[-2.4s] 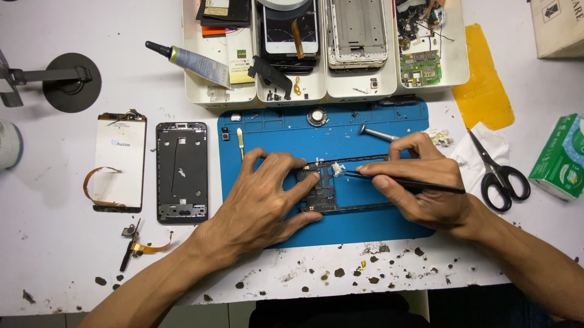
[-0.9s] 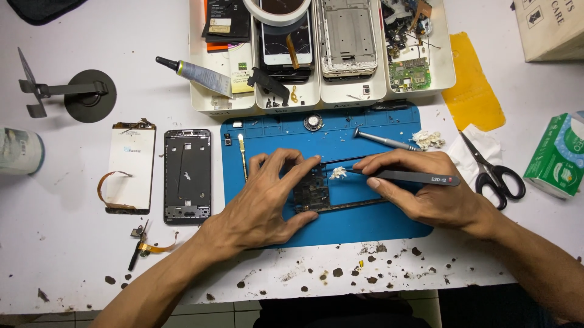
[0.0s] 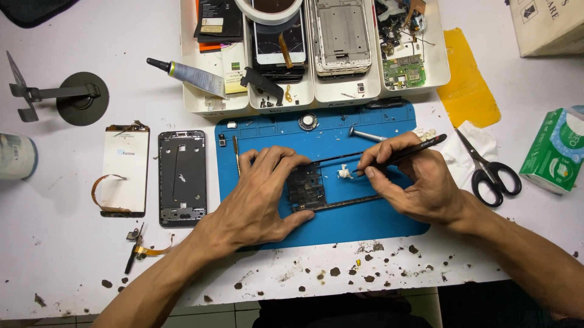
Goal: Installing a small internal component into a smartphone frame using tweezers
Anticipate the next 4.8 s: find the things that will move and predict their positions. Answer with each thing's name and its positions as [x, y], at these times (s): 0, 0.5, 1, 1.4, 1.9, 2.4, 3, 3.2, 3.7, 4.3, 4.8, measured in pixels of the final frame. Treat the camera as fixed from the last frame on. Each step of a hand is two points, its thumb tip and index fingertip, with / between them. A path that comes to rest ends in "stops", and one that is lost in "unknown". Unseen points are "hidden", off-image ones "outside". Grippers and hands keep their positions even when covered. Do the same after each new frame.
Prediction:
black tweezers: [400, 156] [396, 152] [374, 164] [382, 159] [364, 166] [342, 175] [339, 173] [338, 173] [337, 172] [339, 169] [295, 149]
silver precision screwdriver: [379, 138] [379, 138] [379, 138] [379, 138] [379, 138] [383, 141] [386, 154] [376, 160] [378, 160] [387, 166] [414, 153]
small white tissue wad: [344, 172] [342, 175] [342, 175] [344, 177] hidden hidden hidden hidden hidden [342, 184] [342, 184]
left hand: [312, 218]/[308, 161] [312, 219]/[313, 152] [315, 192]/[320, 157] [310, 221]/[319, 152] [358, 179]/[360, 170] [352, 175]/[352, 165] [352, 178]/[352, 166] [354, 179]/[352, 167] [352, 179]/[350, 165] [345, 167]/[350, 155] [293, 126]/[294, 104]
right hand: [368, 174]/[381, 159] [367, 174]/[378, 161] [352, 185]/[347, 156] [356, 180]/[350, 151] [343, 197]/[343, 173] [383, 150]/[378, 123] [387, 161]/[383, 142] [376, 166]/[372, 151] [376, 165]/[376, 156] [384, 166]/[383, 158] [400, 153]/[400, 124]

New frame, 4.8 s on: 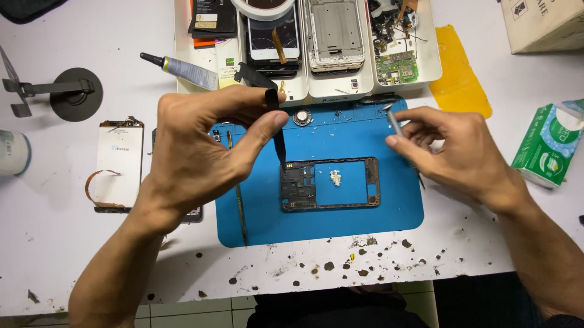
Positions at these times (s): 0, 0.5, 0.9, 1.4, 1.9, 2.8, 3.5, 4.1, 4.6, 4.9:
black phone midframe: [329, 184] [329, 184] [329, 184] [326, 157] [325, 187] [339, 201] [329, 193] [329, 195] [292, 173] [274, 164]
black tweezers: [277, 132] [257, 172] [268, 158] stops
silver precision screwdriver: [403, 146] [384, 157] [371, 141] stops
left hand: [283, 118]/[284, 96] [263, 147]/[258, 154] [270, 158]/[269, 140] [304, 178]/[287, 123] [300, 177]/[299, 134] [313, 197]/[317, 152] [301, 182]/[301, 136] [299, 181]/[300, 134] [262, 158]/[267, 115] [242, 149]/[245, 102]
right hand: [392, 147]/[392, 119] [377, 162]/[377, 134] [355, 215]/[344, 152] [336, 212]/[357, 135] [354, 184]/[349, 158] [365, 166]/[362, 158] [362, 183]/[353, 136] [360, 181]/[351, 130] [361, 171]/[353, 150] [351, 176]/[345, 156]

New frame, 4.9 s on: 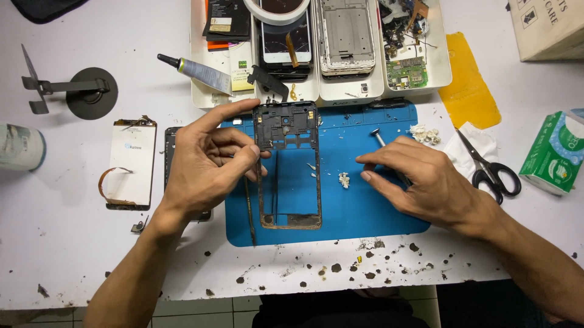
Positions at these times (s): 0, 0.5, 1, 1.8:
black phone midframe: [288, 165] [322, 186] [333, 180] [332, 184]
left hand: [256, 149]/[261, 103] [294, 170]/[301, 131] [308, 172]/[307, 133] [260, 139]/[248, 148]
right hand: [362, 178]/[357, 158] [359, 188]/[351, 140] [355, 184]/[354, 147] [401, 151]/[410, 141]

